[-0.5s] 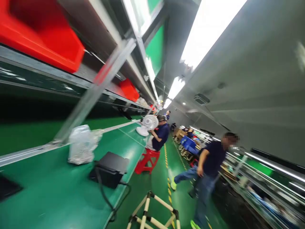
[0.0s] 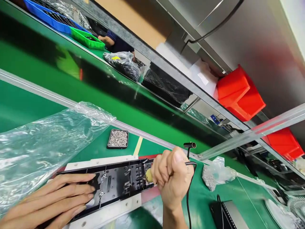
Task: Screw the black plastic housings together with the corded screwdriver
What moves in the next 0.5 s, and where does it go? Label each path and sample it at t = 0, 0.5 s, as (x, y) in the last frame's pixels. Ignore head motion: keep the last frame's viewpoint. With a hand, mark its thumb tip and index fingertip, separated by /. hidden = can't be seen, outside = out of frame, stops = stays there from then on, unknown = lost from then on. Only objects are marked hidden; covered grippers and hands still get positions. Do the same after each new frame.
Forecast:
corded electric screwdriver with yellow tip: (162, 173) (156, 173)
right hand: (175, 151)/(171, 174) (166, 151)/(163, 174)

